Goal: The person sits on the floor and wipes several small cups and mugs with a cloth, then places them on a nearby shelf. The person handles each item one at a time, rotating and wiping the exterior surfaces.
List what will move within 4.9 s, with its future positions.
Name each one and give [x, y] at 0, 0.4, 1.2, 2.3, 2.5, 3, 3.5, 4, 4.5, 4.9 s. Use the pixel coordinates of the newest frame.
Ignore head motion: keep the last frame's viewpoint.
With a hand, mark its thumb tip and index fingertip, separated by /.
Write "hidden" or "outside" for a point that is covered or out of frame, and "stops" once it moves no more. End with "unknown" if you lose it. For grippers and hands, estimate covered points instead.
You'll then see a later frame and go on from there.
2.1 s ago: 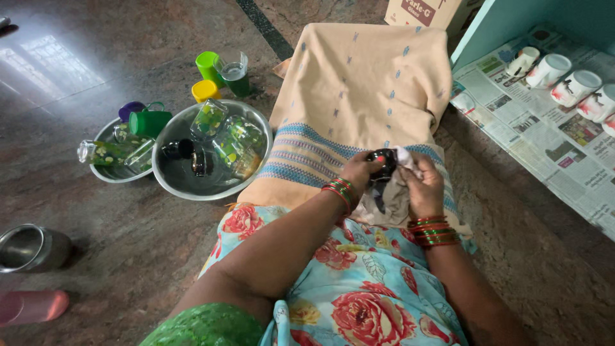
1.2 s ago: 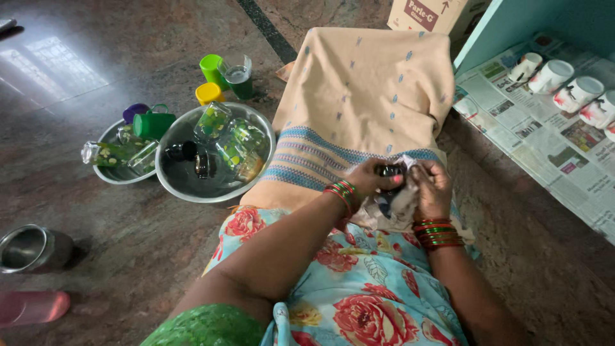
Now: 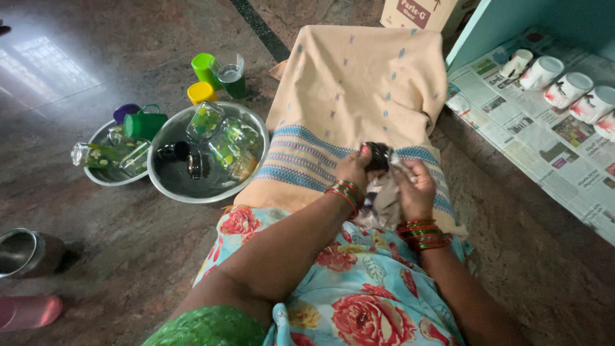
small black ceramic cup: [377, 157] [386, 159] [390, 167] [395, 162] [398, 164] [391, 175] [370, 160] [364, 160] [367, 154] [379, 169]
pale pink and dark patterned wiping cloth: [382, 200] [389, 200] [386, 203] [390, 199] [391, 204] [385, 209] [395, 197] [380, 197] [391, 185] [383, 200]
left hand: [368, 147]/[376, 150] [375, 151]/[382, 153] [382, 158]/[383, 163] [393, 171]/[396, 149] [391, 178]/[393, 163] [391, 188]/[401, 151] [381, 173]/[373, 156] [371, 156]/[370, 158] [356, 134]/[367, 143] [373, 144]/[387, 160]
right hand: [397, 167]/[398, 162] [403, 164]/[405, 161] [404, 169]/[406, 160] [414, 169]/[417, 160] [412, 169]/[402, 166] [395, 177]/[396, 166] [415, 167]/[421, 161] [388, 182]/[384, 163] [418, 165]/[416, 156] [403, 169]/[402, 158]

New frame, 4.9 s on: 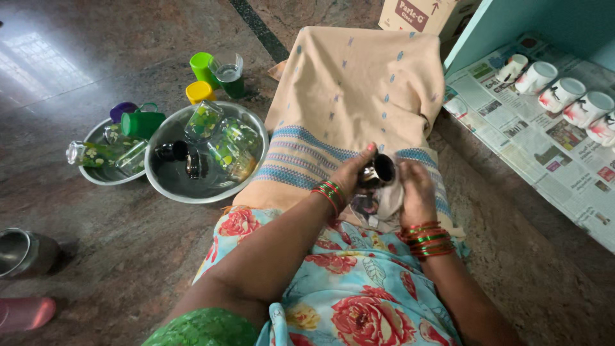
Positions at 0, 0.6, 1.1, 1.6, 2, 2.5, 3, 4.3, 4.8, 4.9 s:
small black ceramic cup: [377, 171] [357, 164] [366, 166] [358, 168] [359, 161] [361, 161] [357, 160] [360, 164] [371, 166] [366, 165]
pale pink and dark patterned wiping cloth: [381, 202] [372, 193] [361, 203] [354, 211] [352, 206] [352, 204] [353, 208] [349, 210] [358, 212] [364, 208]
left hand: [371, 145]/[385, 162] [357, 143]/[359, 156] [372, 141]/[372, 149] [355, 121]/[373, 154] [349, 118]/[375, 149] [343, 114]/[366, 143] [346, 118]/[366, 146] [349, 118]/[367, 145] [369, 138]/[374, 154] [359, 131]/[368, 149]
right hand: [401, 171]/[400, 160] [375, 189]/[372, 170] [370, 191]/[360, 178] [366, 192]/[360, 171] [365, 192]/[359, 170] [368, 192]/[356, 171] [365, 193]/[360, 171] [364, 193]/[358, 169] [375, 181]/[372, 173] [389, 174]/[387, 168]

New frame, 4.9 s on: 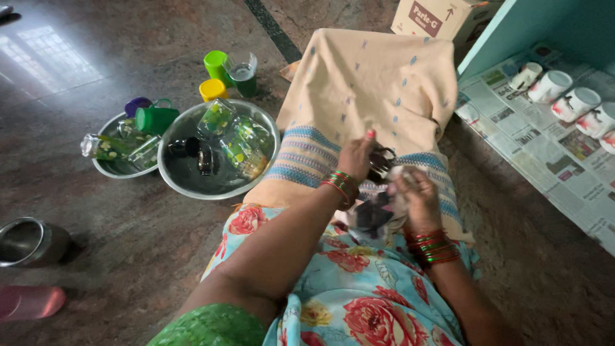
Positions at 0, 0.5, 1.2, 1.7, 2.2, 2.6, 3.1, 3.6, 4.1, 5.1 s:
small black ceramic cup: [379, 165] [385, 180] [380, 166] [390, 173] [393, 158] [395, 156] [404, 158] [441, 156] [473, 146] [503, 101]
pale pink and dark patterned wiping cloth: [377, 209] [388, 206] [384, 205] [396, 201] [390, 197] [386, 205] [387, 211] stops
left hand: [373, 131]/[381, 150] [393, 157]/[385, 144] [365, 140]/[375, 141] [382, 164]/[371, 170] [378, 157]/[377, 162] [379, 154]/[377, 159] [387, 152]/[383, 157] [434, 176]/[430, 136] [462, 150]/[454, 125] [500, 101]/[495, 91]
right hand: [403, 175]/[400, 169] [404, 173]/[404, 164] [400, 179]/[401, 168] [417, 174]/[417, 163] [415, 166]/[410, 155] [411, 179]/[406, 167] [411, 171]/[421, 149] [451, 164]/[453, 147] [486, 155]/[480, 146] [505, 110]/[495, 111]

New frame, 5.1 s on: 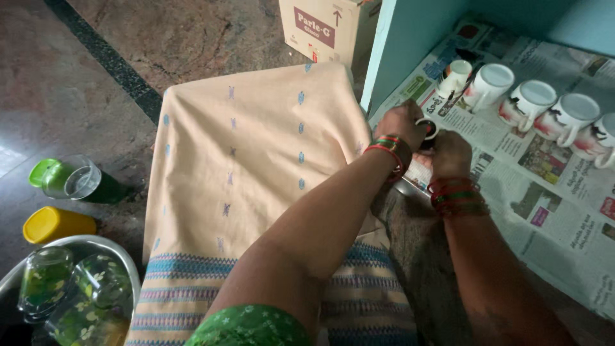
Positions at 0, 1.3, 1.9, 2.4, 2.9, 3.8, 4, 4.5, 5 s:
small black ceramic cup: [426, 134] [329, 190] stops
pale pink and dark patterned wiping cloth: [312, 330] [312, 330] [312, 330] [312, 330] [329, 297] [309, 313] [316, 315] outside [299, 313]
small black ceramic cup: outside outside outside outside outside outside outside [262, 300] [276, 287]
left hand: [426, 127]/[417, 115] [419, 115]/[430, 104] [374, 162]/[383, 150] [302, 207]/[311, 187] [226, 203]/[230, 186] [97, 298]/[91, 298] [81, 305]/[67, 308] [288, 254]/[289, 253] [306, 268]/[296, 260]
right hand: [437, 133]/[427, 134] [444, 91]/[443, 98] [408, 148]/[417, 132] [324, 268]/[338, 235] [333, 272]/[322, 243] [317, 277]/[302, 249] [324, 272]/[311, 252] [296, 274]/[298, 247] [313, 258]/[306, 243]

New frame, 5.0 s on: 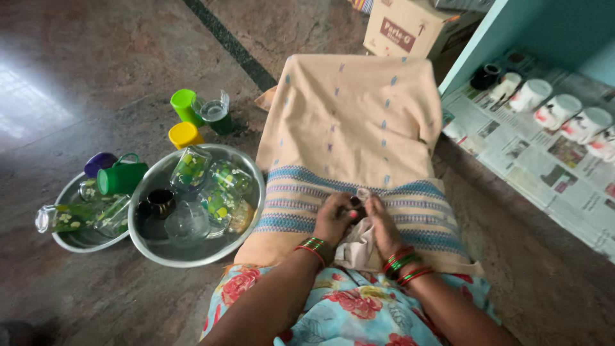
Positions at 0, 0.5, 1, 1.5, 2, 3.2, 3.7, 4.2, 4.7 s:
pale pink and dark patterned wiping cloth: [357, 240] [359, 243] [363, 237] [366, 245] [363, 247] [345, 254] [345, 246] [345, 254] [346, 255]
small black ceramic cup: [354, 209] [356, 211] [351, 220] [359, 223] [360, 218] [338, 209] [337, 214] [333, 221] [337, 216]
left hand: [356, 215]/[351, 206] [360, 216]/[357, 199] [364, 230]/[358, 201] [366, 237]/[362, 206] [360, 221]/[358, 201] [332, 192]/[346, 190] [340, 199]/[347, 191] stops
right hand: [369, 203]/[359, 195] [368, 205]/[374, 207] [373, 209]/[363, 204] [371, 214]/[374, 209] [373, 210]/[378, 205] [346, 231]/[339, 205] [354, 231]/[357, 197] [353, 232]/[333, 209] [350, 232]/[344, 197]

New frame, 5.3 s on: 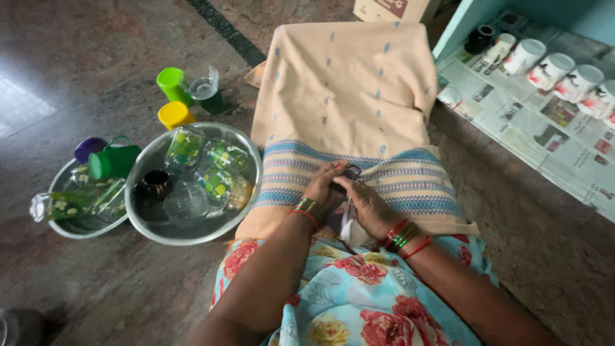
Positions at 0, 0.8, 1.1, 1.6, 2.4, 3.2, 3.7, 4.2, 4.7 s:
pale pink and dark patterned wiping cloth: [351, 227] [355, 221] [370, 210] [363, 191] [358, 198] [354, 220] [356, 217] [375, 199] [351, 205]
left hand: [340, 169]/[347, 163] [340, 168]/[343, 164] [350, 181]/[355, 171] [333, 172]/[341, 162] [325, 161]/[342, 164] [336, 167]/[348, 177] [336, 167]/[348, 174] [321, 166]/[332, 167] [334, 168]/[343, 172]
right hand: [348, 202]/[332, 180] [354, 201]/[357, 164] [372, 182]/[381, 160] [350, 185]/[355, 147] [355, 198]/[348, 180] [352, 224]/[345, 205] [348, 213]/[338, 196] [395, 169]/[387, 170] [343, 213]/[344, 199]

